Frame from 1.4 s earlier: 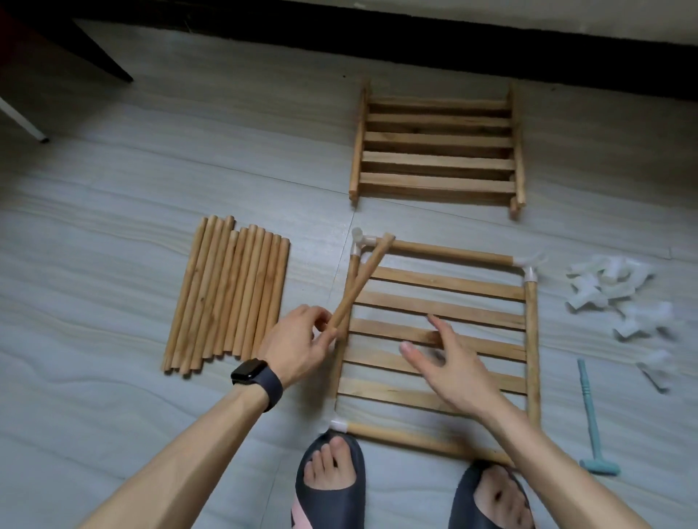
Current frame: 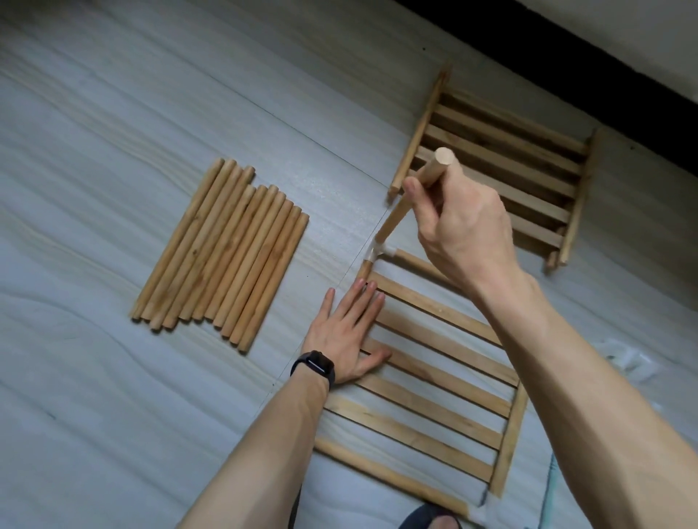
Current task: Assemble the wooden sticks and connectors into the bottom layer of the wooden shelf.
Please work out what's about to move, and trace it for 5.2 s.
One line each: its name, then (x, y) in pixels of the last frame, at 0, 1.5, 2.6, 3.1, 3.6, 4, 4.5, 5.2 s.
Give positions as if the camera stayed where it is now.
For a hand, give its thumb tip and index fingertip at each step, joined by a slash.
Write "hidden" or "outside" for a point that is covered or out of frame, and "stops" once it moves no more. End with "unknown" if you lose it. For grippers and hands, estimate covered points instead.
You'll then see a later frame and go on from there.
round wooden stick: (410, 200) (380, 190) stops
round wooden stick: (274, 284) (316, 277) (670, 377) (673, 349) (676, 321) (665, 306) (656, 303) (614, 301)
left hand: (388, 345)/(379, 290) (297, 293)/(286, 295) (446, 396)/(454, 326) stops
right hand: (410, 178)/(425, 184) (408, 375)/(433, 341) outside unknown

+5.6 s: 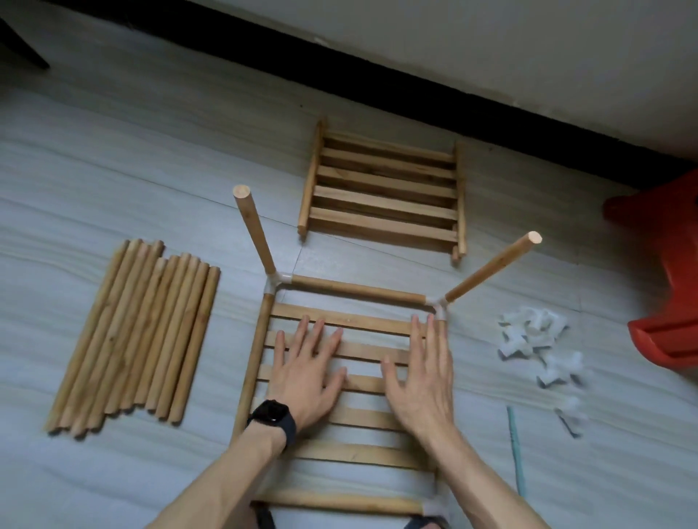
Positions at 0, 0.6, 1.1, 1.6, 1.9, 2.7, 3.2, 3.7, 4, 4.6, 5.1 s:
round wooden stick: (194, 345) (204, 334) (301, 376) (600, 520) outside outside (525, 512) stops
round wooden stick: hidden hidden (172, 338) (172, 338) (172, 338) (172, 338) (172, 338) (172, 338) (172, 338) (281, 367) (377, 453)
left hand: (346, 367)/(340, 325) (192, 364)/(175, 371) (260, 425)/(262, 416) (417, 493)/(414, 409) (407, 484)/(403, 414) (403, 482)/(403, 414) (398, 467)/(406, 410) (207, 372)/(198, 342) (178, 386)/(159, 372) (244, 417)/(245, 407) (302, 400)/(305, 348)
right hand: (386, 356)/(415, 315) (336, 401)/(352, 351) (396, 421)/(392, 387) outside outside outside (543, 518)/(536, 458) (461, 466)/(479, 432) (300, 439)/(302, 389) (303, 432)/(332, 390) (470, 401)/(407, 428)

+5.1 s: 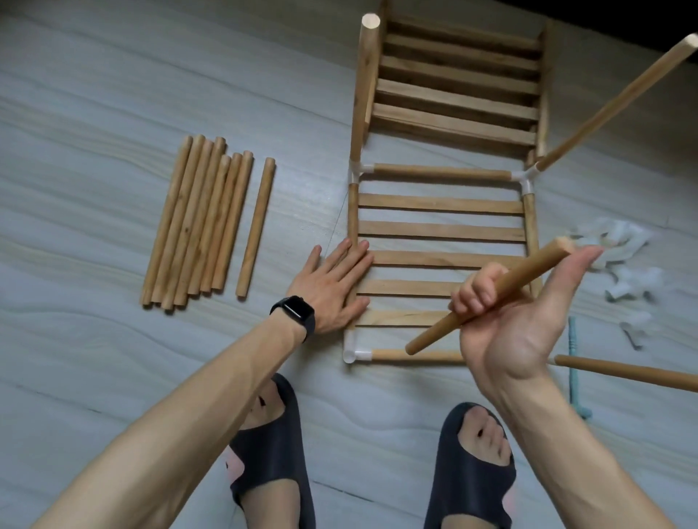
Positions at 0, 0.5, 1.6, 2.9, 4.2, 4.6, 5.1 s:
round wooden stick: (633, 372) (633, 372) (633, 372) (647, 394) (574, 419) stops
round wooden stick: (489, 297) (392, 388) (370, 402) (372, 410) (285, 382) stops
white plastic connector: (637, 328) (637, 328) (637, 328) (637, 328) (637, 328) (637, 328) (691, 362)
left hand: (367, 294)/(369, 247) (366, 293)/(367, 248) (365, 293)/(370, 248) (439, 431)/(391, 381) (340, 362)/(318, 333) (465, 335)/(467, 292) (445, 380)/(451, 328)
right hand: (602, 245)/(503, 293) (407, 358)/(393, 404) (361, 377)/(363, 410) (678, 401)/(695, 382) (561, 419)/(559, 394) (624, 361)/(640, 353) (644, 338)/(636, 325)

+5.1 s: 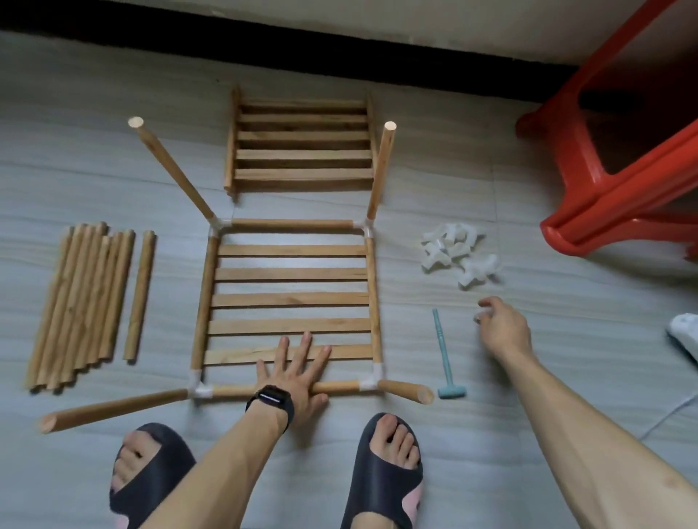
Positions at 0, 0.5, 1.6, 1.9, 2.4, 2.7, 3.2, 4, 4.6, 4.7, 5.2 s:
white plastic connector: (483, 323) (474, 365) (438, 388) (437, 390) (418, 403) (412, 406) (425, 426) (419, 406) stops
white plastic connector: (435, 255) (435, 255) (435, 255) (435, 255) (435, 255) (435, 255) (435, 255) (435, 255) (417, 251) (383, 215) outside
left hand: (328, 391)/(328, 343) (439, 325)/(436, 316) (425, 402)/(408, 393) (424, 405)/(405, 391) (406, 420)/(409, 395) (397, 424)/(403, 401) (418, 449)/(420, 422) (328, 374)/(313, 315) (293, 284)/(287, 270) (266, 234)/(263, 220) outside
right hand: (487, 314)/(483, 304) (504, 378)/(488, 356) (437, 389)/(446, 353) (442, 397)/(429, 384) (429, 408)/(411, 409) (421, 408)/(408, 425) (434, 435)/(421, 427) (440, 282)/(424, 253) (408, 248)/(403, 238) (377, 225)/(378, 202) outside

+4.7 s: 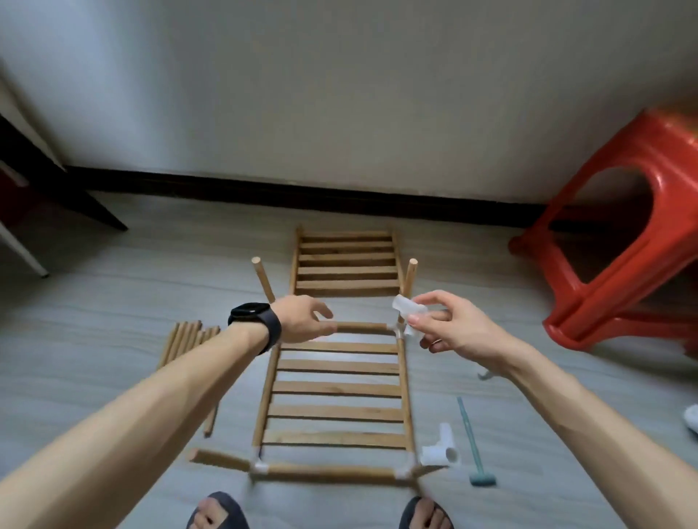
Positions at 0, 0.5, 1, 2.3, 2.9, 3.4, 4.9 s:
round wooden stick: (425, 468) (425, 468) (425, 468) (425, 468) (425, 468) (278, 503) (209, 448)
slatted wooden base frame: (337, 393) (337, 393) (337, 393) (337, 393) (337, 393) (317, 392) (316, 382)
white plastic connector: (441, 449) (441, 449) (441, 449) (441, 449) (346, 468) (263, 484) (182, 426)
white plastic connector: (410, 313) (215, 351) (205, 412) (215, 438) (224, 422) (229, 251) (229, 251)
left hand: (338, 325)/(333, 316) (153, 357)/(188, 367) (166, 429)/(179, 429) (183, 445)/(196, 438) (199, 445)/(202, 422) (189, 392)/(174, 368) (225, 357)/(221, 334)
right hand: (408, 318)/(407, 305) (162, 367)/(182, 350) (178, 428)/(176, 436) (184, 450)/(192, 454) (427, 423)/(430, 412) (268, 464)/(258, 465) (408, 384)/(410, 367)

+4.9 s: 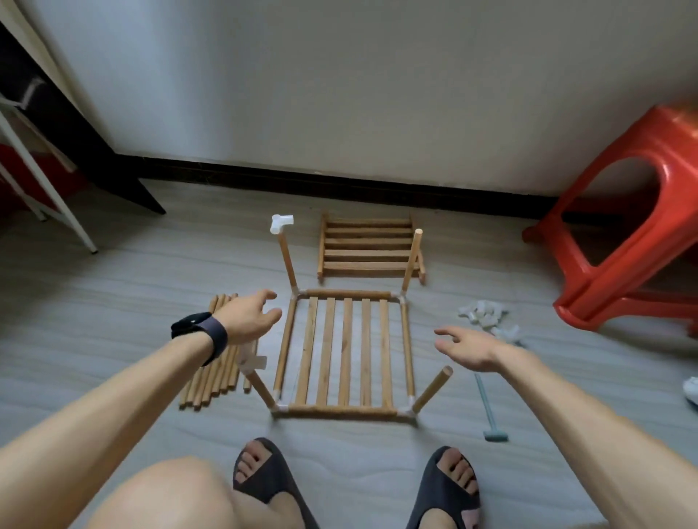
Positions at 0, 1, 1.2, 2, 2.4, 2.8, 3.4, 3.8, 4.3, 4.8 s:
white plastic connector: hidden (477, 344) (471, 315) (452, 350) (448, 352) (451, 354) (446, 363) (448, 362) (438, 363) (439, 363)
left hand: (282, 309)/(275, 293) (398, 400)/(381, 365) (394, 357)/(383, 352) (448, 341)/(450, 347) (446, 342)/(446, 357) (446, 340)/(449, 359) (445, 353)/(447, 369) (443, 351)/(445, 371) (436, 355)/(439, 373) (441, 355)/(434, 378)
right hand: (435, 340)/(435, 329) (476, 348)/(474, 341) (468, 327)/(469, 311) (457, 350)/(453, 349) (457, 351)/(455, 361) (458, 350)/(460, 360) (451, 359)/(452, 370) (451, 362)/(450, 376) (443, 360)/(441, 377) (442, 362)/(441, 377)

